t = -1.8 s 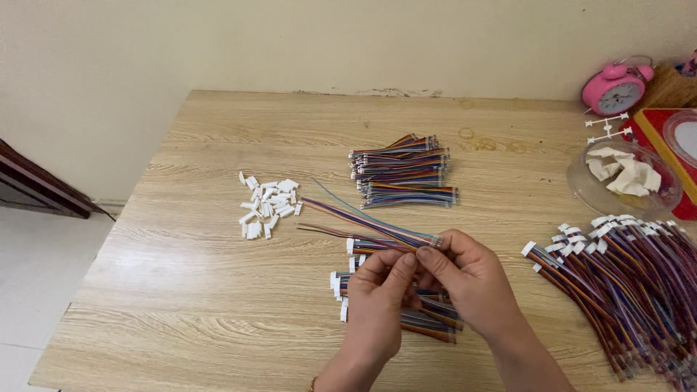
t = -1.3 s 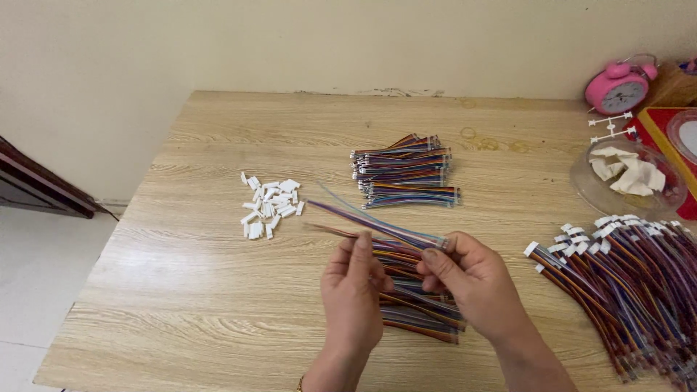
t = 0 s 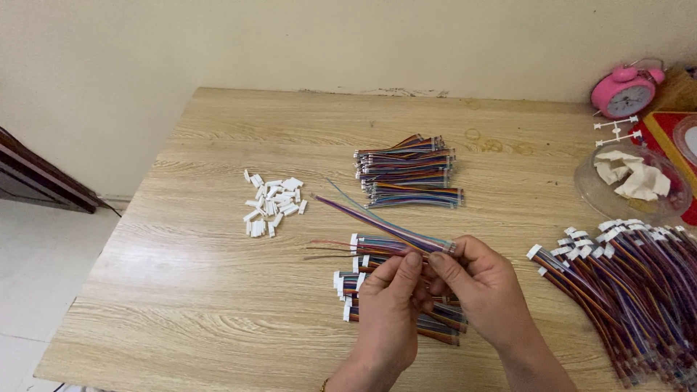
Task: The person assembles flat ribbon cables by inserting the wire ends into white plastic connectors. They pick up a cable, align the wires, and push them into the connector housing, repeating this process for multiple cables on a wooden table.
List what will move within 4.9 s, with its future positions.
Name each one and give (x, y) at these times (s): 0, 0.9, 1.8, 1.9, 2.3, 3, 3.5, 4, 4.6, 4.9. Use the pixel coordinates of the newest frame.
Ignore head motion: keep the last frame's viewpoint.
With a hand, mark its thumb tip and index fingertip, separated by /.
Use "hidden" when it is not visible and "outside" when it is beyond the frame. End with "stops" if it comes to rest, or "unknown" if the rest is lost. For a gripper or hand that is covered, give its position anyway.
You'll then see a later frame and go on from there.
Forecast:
multicolored ribbon cable: (390, 233) (386, 237) (398, 239) (399, 240) (411, 255) (406, 245) (410, 250) (404, 246) (384, 229) (390, 227)
left hand: (413, 255)/(427, 262) (407, 251)/(413, 261) (361, 230)/(363, 238) (347, 227)/(352, 232) (372, 230)/(374, 240) (389, 232)/(397, 239) (380, 233)/(386, 237) (369, 231)/(378, 232) (358, 223)/(367, 223) (358, 223)/(366, 224)
right hand: (438, 260)/(437, 267) (438, 263)/(440, 270) (447, 265)/(444, 273) (449, 265)/(446, 273) (456, 261)/(462, 254) (407, 248)/(398, 246) (407, 253)/(406, 256) (399, 246)/(402, 250) (373, 231)/(366, 231) (381, 235)/(378, 243)

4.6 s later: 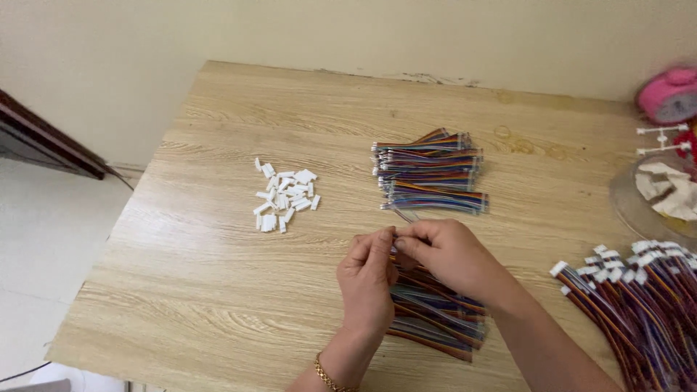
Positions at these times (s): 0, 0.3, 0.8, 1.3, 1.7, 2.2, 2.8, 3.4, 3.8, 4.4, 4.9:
multicolored ribbon cable: (414, 242) (420, 240) (433, 246) (432, 244) (428, 254) (433, 258) (443, 268) (454, 269) (462, 271) (466, 270) (469, 270)
left hand: (386, 235)/(396, 234) (387, 236)/(395, 236) (322, 205)/(313, 208) (383, 250)/(383, 247) (397, 259)/(396, 245) (384, 249)/(393, 232) (390, 250)/(400, 234) (393, 254)/(401, 239) (393, 255)/(400, 240) (398, 255)/(404, 242) (400, 253)/(406, 238)
right hand: (401, 244)/(393, 241) (409, 247)/(405, 254) (421, 244)/(418, 251) (423, 243)/(418, 250) (418, 256)/(409, 259) (422, 258)/(419, 264) (416, 268)/(423, 280) (421, 271)/(428, 280) (425, 272)/(428, 274) (424, 267)/(431, 280) (429, 266)/(431, 271)

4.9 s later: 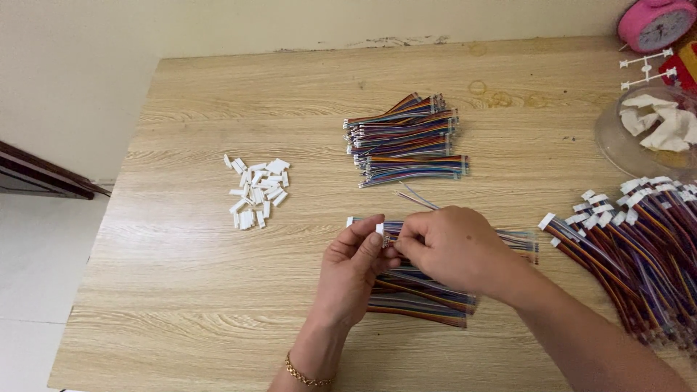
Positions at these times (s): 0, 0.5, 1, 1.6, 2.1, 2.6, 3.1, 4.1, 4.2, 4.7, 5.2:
multicolored ribbon cable: (446, 242) (449, 240) (447, 234) (443, 244) (446, 233) (446, 231) (446, 234) (449, 235) (449, 236) (443, 223) (448, 224)
left hand: (376, 235)/(382, 219) (380, 237)/(386, 220) (384, 238)/(387, 220) (383, 237)/(386, 221) (381, 237)/(385, 223) (383, 236)/(388, 222) (383, 238)/(386, 225) (388, 245)/(391, 231) (388, 244)/(390, 230) (369, 227)/(376, 219) (372, 231)/(380, 222)
right hand: (404, 245)/(408, 249) (404, 242)/(413, 247) (403, 243)/(407, 246) (403, 237)/(406, 244) (398, 239)/(408, 247) (395, 248)/(406, 245) (397, 250)/(406, 250) (398, 249)/(404, 252) (398, 248)/(406, 254) (396, 249)/(398, 232) (398, 245)/(406, 242)

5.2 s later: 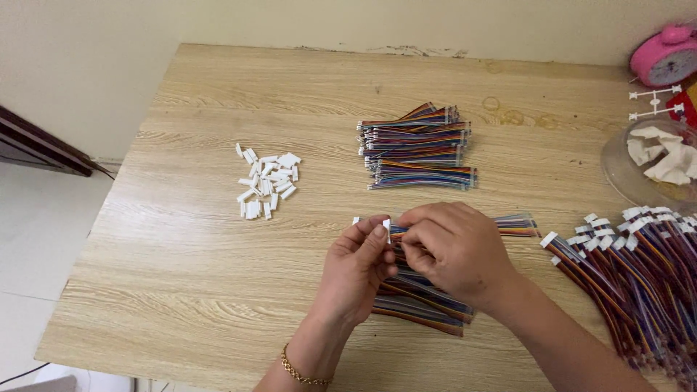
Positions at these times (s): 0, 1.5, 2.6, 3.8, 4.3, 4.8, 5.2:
multicolored ribbon cable: (457, 229) (412, 217) (445, 247) (429, 256) (429, 249) (429, 251) (430, 257)
white plastic connector: (387, 230) (345, 232) hidden (392, 274) (395, 266) (394, 276) (395, 285)
left hand: (379, 228)/(387, 220) (341, 234)/(344, 220) (442, 253)/(437, 252) (403, 239)/(401, 242) (402, 230)/(413, 235) (413, 230)/(416, 232) (402, 226)/(411, 232)
right hand: (406, 244)/(415, 242) (469, 214)/(462, 202) (456, 252)/(451, 244) (417, 245)/(419, 235) (428, 238)/(431, 242) (426, 240)/(428, 239) (427, 243)/(427, 251)

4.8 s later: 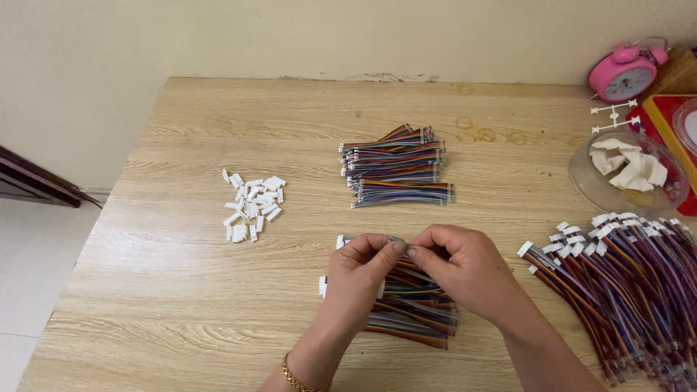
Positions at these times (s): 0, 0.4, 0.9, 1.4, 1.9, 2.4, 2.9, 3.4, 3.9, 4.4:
multicolored ribbon cable: (414, 264) (415, 269) (409, 264) (409, 262) (420, 251) (416, 266) (421, 267) (426, 266) (438, 267) (438, 265)
white plastic connector: (381, 290) (383, 298) (381, 287) (379, 276) (378, 265) (380, 260) (383, 261) (382, 257) stops
left hand: (397, 244)/(401, 246) (386, 240)/(396, 245) (387, 240)/(389, 244) (383, 241)/(384, 236) (375, 259)/(381, 261) (373, 248)/(384, 263) (376, 247)/(387, 260) (372, 244)/(387, 259) stops
right hand: (410, 252)/(412, 252) (412, 256)/(412, 263) (401, 249)/(398, 247) (398, 247)/(400, 248) (411, 243)/(410, 244) (399, 265)/(405, 270) (403, 265)/(410, 273) (400, 260)/(409, 270) (400, 259)/(409, 263) (398, 259)/(408, 262)

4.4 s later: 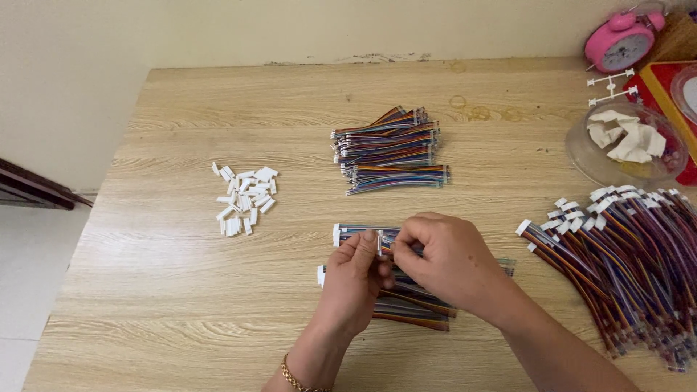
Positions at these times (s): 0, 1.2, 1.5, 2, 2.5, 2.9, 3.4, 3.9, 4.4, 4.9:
left hand: (368, 230)/(383, 245) (376, 237)/(387, 239) (380, 236)/(390, 237) (381, 237)/(389, 239) (378, 238)/(390, 242) (377, 239)/(389, 250) (380, 239)/(391, 250) stops

